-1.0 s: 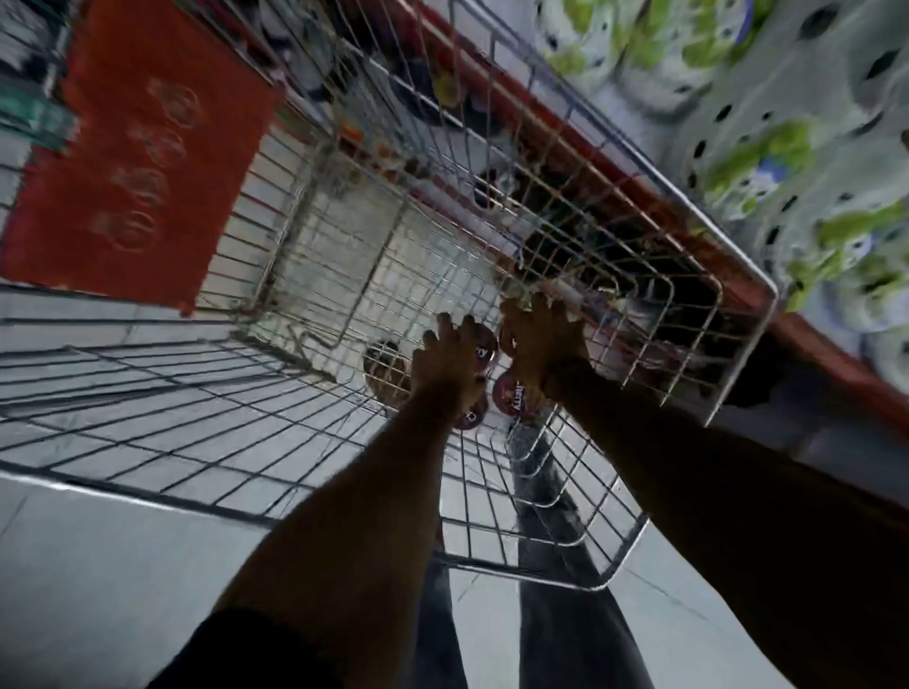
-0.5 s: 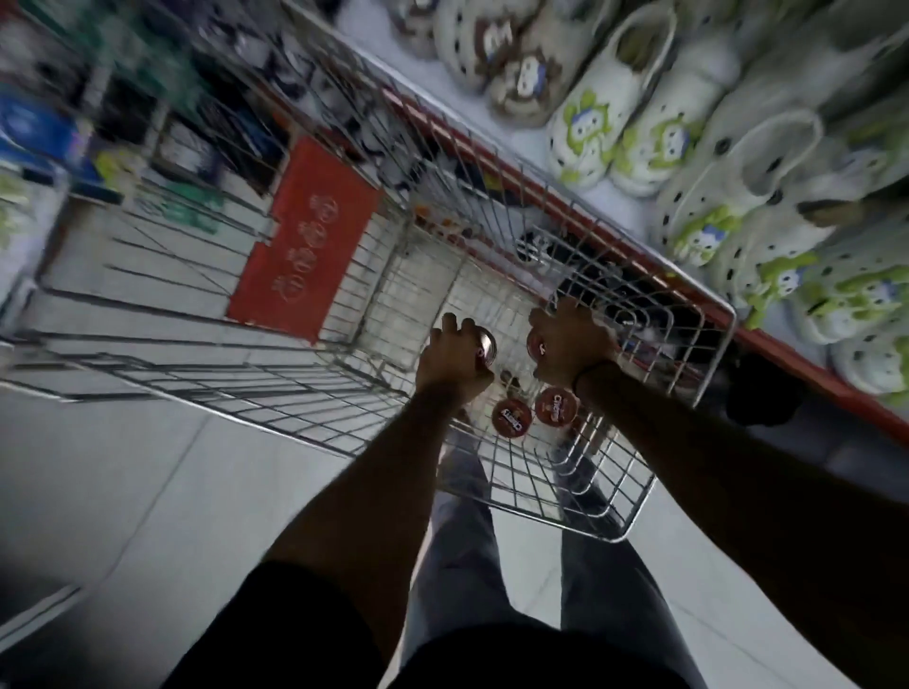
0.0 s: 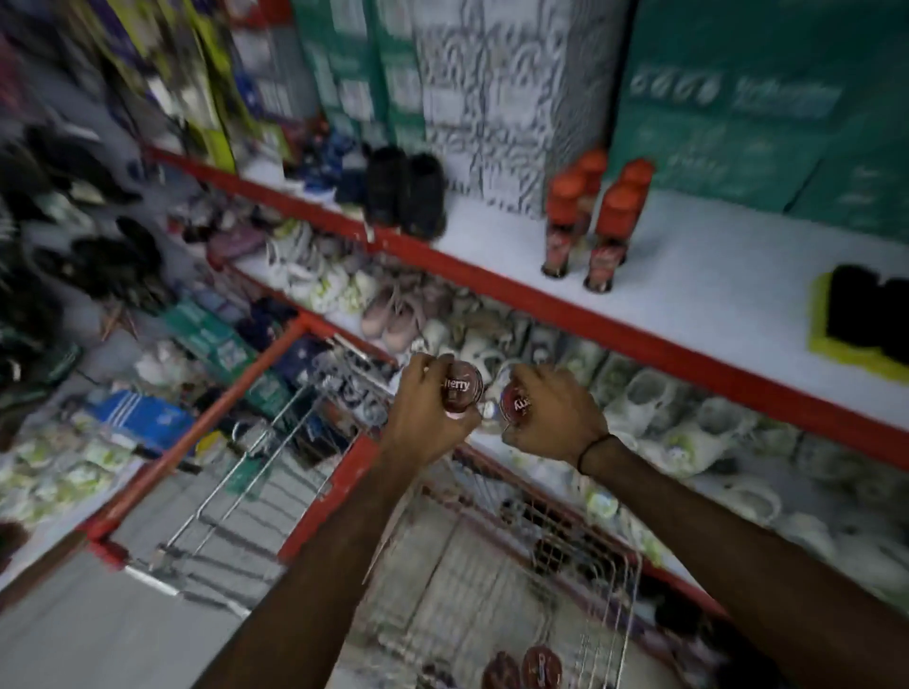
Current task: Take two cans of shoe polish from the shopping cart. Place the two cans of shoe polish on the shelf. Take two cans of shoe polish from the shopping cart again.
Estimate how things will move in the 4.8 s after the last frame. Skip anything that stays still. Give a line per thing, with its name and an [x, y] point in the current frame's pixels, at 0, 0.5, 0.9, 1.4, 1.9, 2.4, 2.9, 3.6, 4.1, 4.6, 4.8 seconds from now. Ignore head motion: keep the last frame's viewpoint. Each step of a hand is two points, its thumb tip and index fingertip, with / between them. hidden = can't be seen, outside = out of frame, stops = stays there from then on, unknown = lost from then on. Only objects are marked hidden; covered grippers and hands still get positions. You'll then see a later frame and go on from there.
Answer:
round dark red shoe polish tin: [459, 385] [651, 284] [691, 276] [707, 266] stops
round dark red shoe polish tin: [516, 403] [728, 295] [741, 283] [755, 279] hidden hidden hidden [766, 276] stops
round dark red shoe polish tin: [500, 673] [500, 673] [500, 673] [500, 673] [500, 673] [500, 673] [496, 594] [488, 428] [665, 292] [714, 291] [714, 292]
round dark red shoe polish tin: [541, 668] [541, 668] [541, 668] [541, 668] [541, 668] [541, 668] [541, 591] [541, 428] [727, 300] [765, 308] [756, 312]
left hand: [476, 411]/[455, 368] [671, 315]/[657, 273] [691, 285]/[719, 273] [699, 272]/[737, 258] [640, 303]/[645, 289] [496, 568]/[494, 545] outside/[500, 645] [506, 461]/[482, 413] [674, 332]/[657, 287] [705, 296]/[716, 281] [716, 280]/[738, 257]
right hand: [499, 429]/[517, 380] [707, 325]/[752, 283] [750, 291]/[746, 287] [770, 289]/[754, 281] [724, 298]/[725, 301] [531, 564]/[535, 564] [533, 651]/[520, 631] [524, 453]/[539, 409] [690, 328]/[739, 293] [751, 310]/[767, 302] [772, 300]/[766, 284]

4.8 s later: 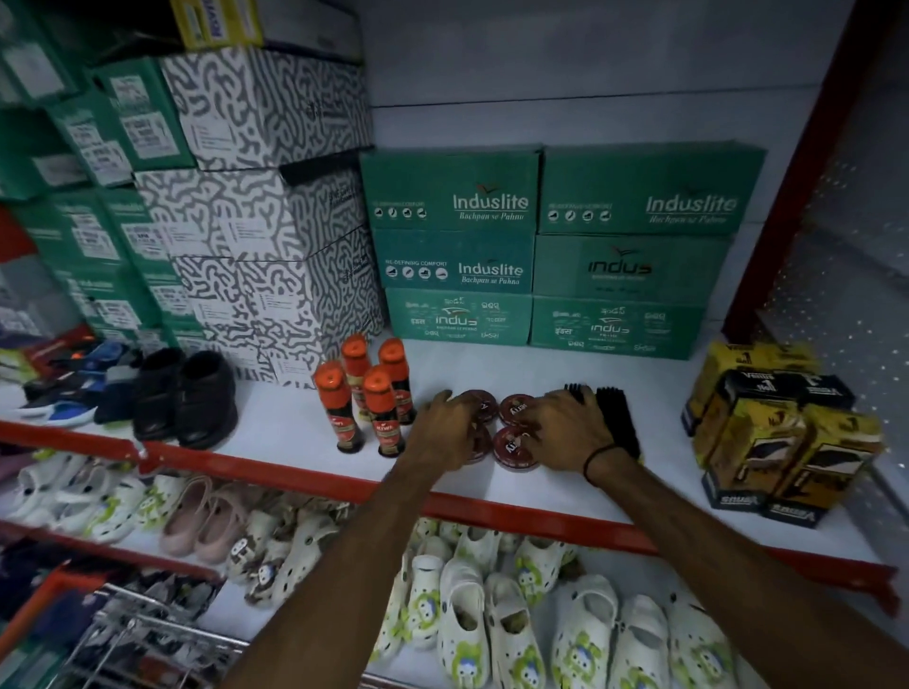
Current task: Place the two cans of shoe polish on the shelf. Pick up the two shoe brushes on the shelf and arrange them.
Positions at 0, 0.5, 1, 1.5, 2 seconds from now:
yellow shoe brush with black bristles: [577, 398] [577, 398] [577, 398] [577, 398] [580, 423]
left hand: [476, 429]/[489, 403] [471, 427]/[487, 407] [467, 433]/[482, 407] [469, 421]/[481, 404] [581, 463]/[576, 424]
right hand: [520, 436]/[517, 419] [517, 433]/[512, 413] [518, 434]/[508, 412] [538, 406]/[524, 388] [613, 457]/[604, 447]

